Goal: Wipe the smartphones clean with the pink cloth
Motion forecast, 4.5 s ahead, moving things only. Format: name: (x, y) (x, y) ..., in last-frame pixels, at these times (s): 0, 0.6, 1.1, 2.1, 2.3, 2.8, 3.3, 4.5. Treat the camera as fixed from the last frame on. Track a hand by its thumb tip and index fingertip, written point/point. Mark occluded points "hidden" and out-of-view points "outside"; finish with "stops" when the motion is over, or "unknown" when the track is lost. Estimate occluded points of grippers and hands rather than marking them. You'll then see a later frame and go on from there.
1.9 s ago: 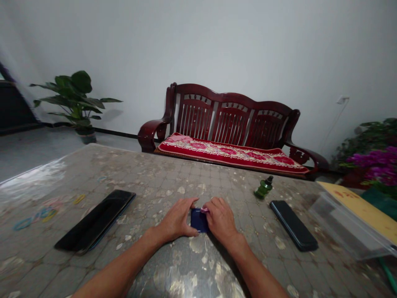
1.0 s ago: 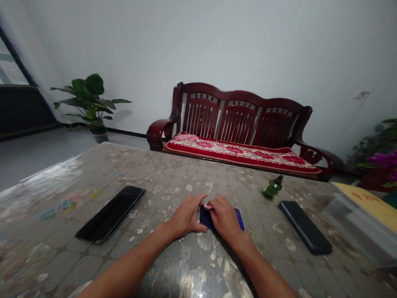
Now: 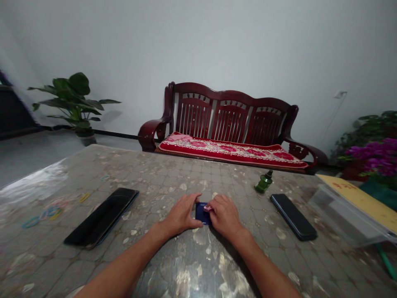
small pink cloth: (208, 208) (216, 207) (222, 217) (229, 212) (232, 213) (231, 215) (230, 206) (231, 202)
right hand: (212, 209)/(208, 211) (219, 208)/(217, 211) (228, 216)/(223, 218) (233, 213)/(230, 215) (236, 214)/(233, 216) (235, 215)/(234, 218) (233, 207)/(233, 209) (234, 203)/(232, 205)

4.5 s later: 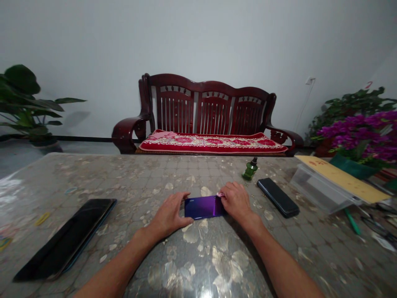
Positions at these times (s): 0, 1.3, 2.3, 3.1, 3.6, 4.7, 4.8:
small pink cloth: (220, 194) (221, 194) (212, 203) (205, 201) (205, 203) (211, 200) (211, 198)
right hand: (223, 195)/(221, 197) (224, 193)/(222, 196) (214, 202)/(214, 205) (207, 201)/(205, 203) (212, 203)/(207, 195) (214, 196)/(210, 198) (215, 195)/(209, 197)

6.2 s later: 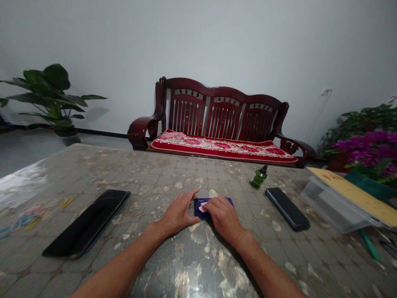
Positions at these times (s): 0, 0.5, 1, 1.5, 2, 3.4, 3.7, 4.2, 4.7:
small pink cloth: (203, 208) (199, 212) (209, 214) (213, 210) (224, 206) (211, 203) (207, 205) (200, 207) (222, 210)
left hand: (196, 219)/(199, 191) (198, 218)/(199, 192) (198, 219)/(199, 194) (197, 219)/(199, 195) (196, 218)/(199, 196) (197, 219)/(198, 194) (197, 219)/(198, 195) (197, 220)/(200, 194) (199, 219)/(201, 202)
right hand: (208, 208)/(205, 210) (204, 215)/(200, 216) (217, 217)/(211, 218) (219, 212)/(213, 212) (232, 210)/(226, 211) (216, 207)/(210, 208) (211, 206)/(205, 208) (206, 209)/(199, 211) (227, 214)/(222, 215)

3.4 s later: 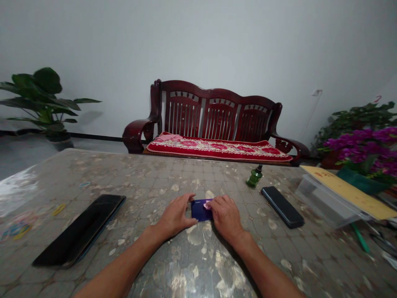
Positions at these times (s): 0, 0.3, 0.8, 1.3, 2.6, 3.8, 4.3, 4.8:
purple-backed smartphone: (209, 210) (208, 211) (214, 210) (213, 211) (215, 203) (216, 195) (219, 199) (219, 199)
small pink cloth: (207, 204) (203, 207) (197, 209) (219, 211) (232, 193) (233, 182) stops
left hand: (194, 221)/(195, 196) (194, 221)/(195, 196) (194, 222)/(197, 196) (195, 221)/(198, 203) (201, 207)/(201, 207) (199, 199)/(204, 196) (205, 203)/(206, 201) (209, 209)/(211, 195)
right hand: (212, 208)/(207, 209) (208, 208)/(202, 210) (202, 210)/(196, 213) (224, 215)/(218, 216) (235, 194)/(230, 192) (235, 184)/(234, 181) stops

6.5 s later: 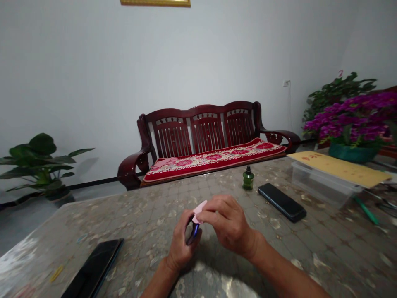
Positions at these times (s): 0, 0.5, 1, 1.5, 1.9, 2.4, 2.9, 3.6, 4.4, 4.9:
purple-backed smartphone: (194, 229) (196, 222) (180, 213) (185, 212) (186, 213) (186, 208) (200, 218) (216, 234) (218, 237) (221, 240)
small pink cloth: (199, 212) (205, 203) (201, 207) (195, 219) (193, 223) (195, 221) (224, 185) (218, 201) stops
left hand: (200, 227)/(199, 213) (202, 230)/(203, 215) (180, 208)/(190, 197) (181, 202)/(191, 194) (183, 204)/(192, 196) (184, 201)/(197, 192) (195, 204)/(216, 213) (209, 216)/(229, 234) (209, 265)/(208, 233) (213, 271)/(213, 242)
right hand: (211, 216)/(198, 216) (210, 202)/(202, 205) (210, 209)/(202, 207) (204, 224)/(192, 220) (202, 226)/(192, 223) (204, 227)/(193, 227) (224, 187)/(222, 184) (217, 202)/(217, 201) (217, 203)/(217, 202) (218, 205)/(217, 205)

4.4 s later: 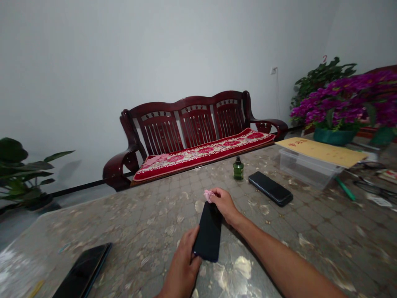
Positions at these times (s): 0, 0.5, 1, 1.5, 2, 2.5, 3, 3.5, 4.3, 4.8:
purple-backed smartphone: (210, 230) (212, 233) (214, 233) (213, 232) (212, 230) (212, 235) (211, 229) (203, 211) stops
small pink cloth: (209, 195) (208, 198) (209, 197) (201, 200) (211, 202) (201, 211) (203, 203) (202, 192) (196, 194) (200, 192)
left hand: (201, 258)/(199, 228) (206, 263)/(205, 236) (203, 259)/(208, 238) (203, 259)/(208, 242) (212, 260)/(217, 254) (214, 256)/(220, 256) (214, 251)/(218, 251) (205, 228)/(208, 229) (206, 229)/(209, 222) (205, 229)/(208, 223)
right hand: (208, 196)/(208, 196) (209, 199)/(208, 199) (208, 197)/(207, 198) (203, 198)/(201, 198) (215, 201)/(211, 204) (206, 207)/(203, 213) (206, 201)/(202, 204) (206, 191)/(203, 195) (199, 192)/(197, 196) (204, 191)/(201, 195)

